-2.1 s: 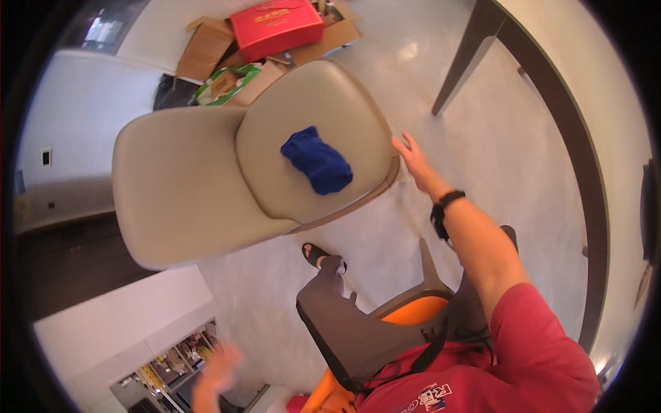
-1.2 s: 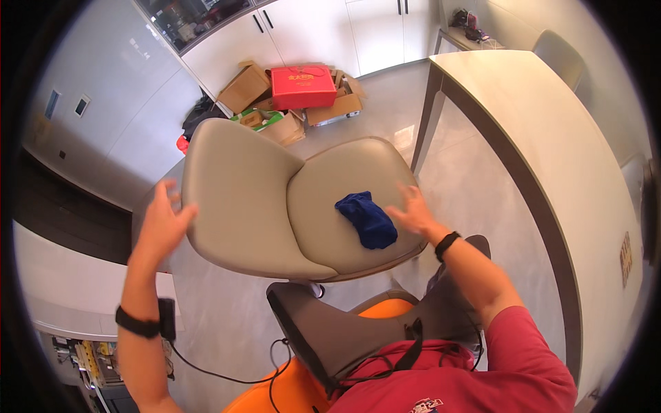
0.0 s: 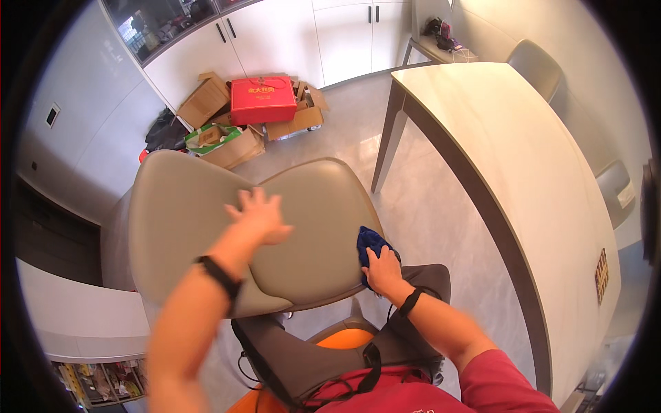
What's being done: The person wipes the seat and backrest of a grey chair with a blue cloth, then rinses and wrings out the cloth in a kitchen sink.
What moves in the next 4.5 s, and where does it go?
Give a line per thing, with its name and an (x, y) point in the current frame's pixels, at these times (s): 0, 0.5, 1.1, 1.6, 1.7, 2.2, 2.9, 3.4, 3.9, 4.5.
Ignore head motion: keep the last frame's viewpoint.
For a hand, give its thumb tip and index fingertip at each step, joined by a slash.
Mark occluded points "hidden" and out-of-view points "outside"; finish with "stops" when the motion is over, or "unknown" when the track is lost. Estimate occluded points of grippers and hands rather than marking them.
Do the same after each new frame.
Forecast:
blue cloth: (372, 248) (338, 179) (353, 229) (335, 225) (329, 196) (317, 178) (328, 227) (308, 176) (341, 257) (336, 174)
left hand: (288, 233)/(272, 199) (311, 248)/(289, 232) (311, 241)/(290, 226) (307, 247)/(287, 230) (313, 248)/(292, 231) (314, 252)/(293, 232) (314, 246)/(293, 228) (319, 252)/(297, 232) (305, 241)/(291, 225) (315, 254)/(299, 233)
right hand: (365, 270)/(369, 253) (337, 189)/(336, 173) (346, 250)/(349, 234) (336, 240)/(333, 224) (327, 209)/(326, 192) (312, 187)/(315, 177) (327, 239)/(324, 222) (303, 179)/(306, 171) (341, 281)/(336, 259) (328, 166)/(331, 155)

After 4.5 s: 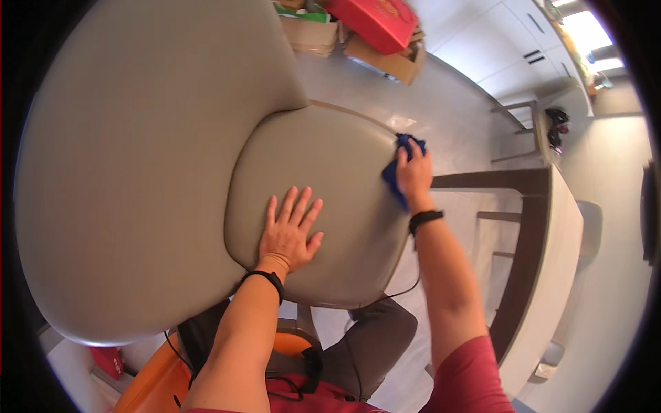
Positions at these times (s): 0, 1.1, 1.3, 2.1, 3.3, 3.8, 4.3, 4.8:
blue cloth: (401, 163) (343, 209) (366, 146) (332, 242) (306, 135) (291, 240) (294, 141) (268, 192)
left hand: (318, 234)/(319, 199) (298, 236)/(287, 205) (310, 242)/(300, 210) (303, 230)/(298, 201) (317, 154)/(311, 133) (300, 255)/(287, 232) (329, 92)/(332, 82) (270, 193)/(247, 185)
right hand: (401, 149)/(412, 139) (333, 217)/(339, 199) (358, 145)/(364, 132) (317, 268)/(322, 231) (361, 239)/(389, 234) (365, 231)/(391, 225) (358, 241)/(387, 233) (364, 233)/(391, 228)

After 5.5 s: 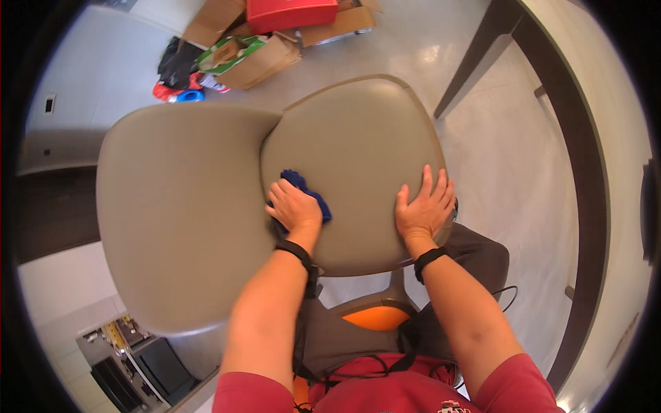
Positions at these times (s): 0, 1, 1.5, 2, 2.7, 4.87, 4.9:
blue cloth: (304, 194) (289, 160) (283, 145) (278, 146) (321, 130) (374, 224) (375, 220)
left hand: (296, 190)/(286, 185) (385, 219)/(373, 214) (283, 156)/(269, 150) (289, 152)/(276, 156) (324, 138)/(308, 138) (380, 236)/(374, 229) (380, 232)/(374, 225)
right hand: (405, 188)/(429, 165) (421, 194)/(432, 167) (378, 191)/(392, 159) (401, 192)/(425, 165) (408, 189)/(431, 164) (408, 180)/(431, 157) (408, 181)/(431, 158)

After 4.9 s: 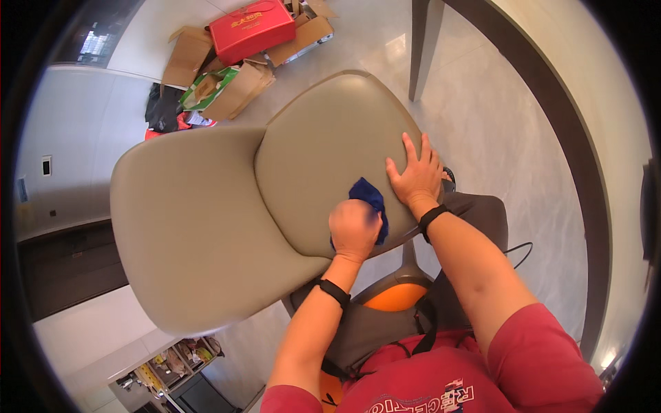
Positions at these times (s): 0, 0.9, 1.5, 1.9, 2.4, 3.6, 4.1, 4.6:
blue cloth: (368, 203) (356, 166) (336, 205) (265, 142) (282, 209) (292, 187) (331, 215) (313, 99)
left hand: (376, 214)/(368, 208) (366, 165)/(356, 167) (330, 193)/(323, 200) (256, 129)/(249, 138) (281, 197)/(271, 209) (286, 176)/(274, 180) (354, 220)/(331, 202) (319, 97)/(307, 90)

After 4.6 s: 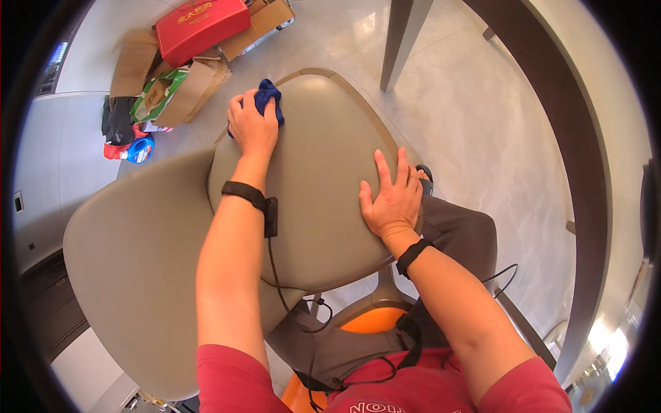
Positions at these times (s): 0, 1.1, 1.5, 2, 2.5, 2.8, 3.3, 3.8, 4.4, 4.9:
blue cloth: (266, 102) (313, 227) (320, 254) (286, 258) (420, 196) (378, 212) (358, 187) (319, 81) (395, 208) (329, 108)
left hand: (273, 99)/(259, 92) (91, 339)/(61, 316) (111, 312)/(71, 285) (102, 311)/(71, 284) (101, 313)/(73, 289) (211, 278)/(156, 253) (294, 213)/(257, 210) (301, 218)/(263, 213) (292, 206)/(259, 199) (307, 206)/(272, 188)
right hand: (365, 184)/(377, 152) (319, 248)/(308, 230) (339, 259)/(320, 254) (304, 270)/(289, 260) (422, 193)/(428, 169) (384, 221)/(383, 198) (364, 194)/(359, 172) (306, 76)/(319, 61) (396, 215)/(402, 185) (322, 98)/(319, 76)

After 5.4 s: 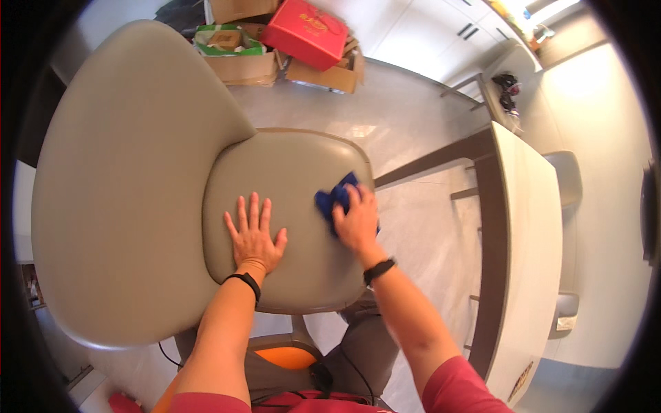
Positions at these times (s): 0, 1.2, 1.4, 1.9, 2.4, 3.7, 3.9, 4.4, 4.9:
blue cloth: (339, 200) (331, 180) (322, 255) (328, 215) (341, 155) (333, 173) (327, 235) (303, 208) (303, 160)
right hand: (338, 204)/(350, 185) (326, 185)/(335, 163) (317, 266)/(326, 238) (329, 216)/(331, 190) (336, 150)/(355, 135) (327, 181)/(352, 159) (310, 253)/(328, 227) (298, 216)/(303, 192) (299, 164)/(314, 145)

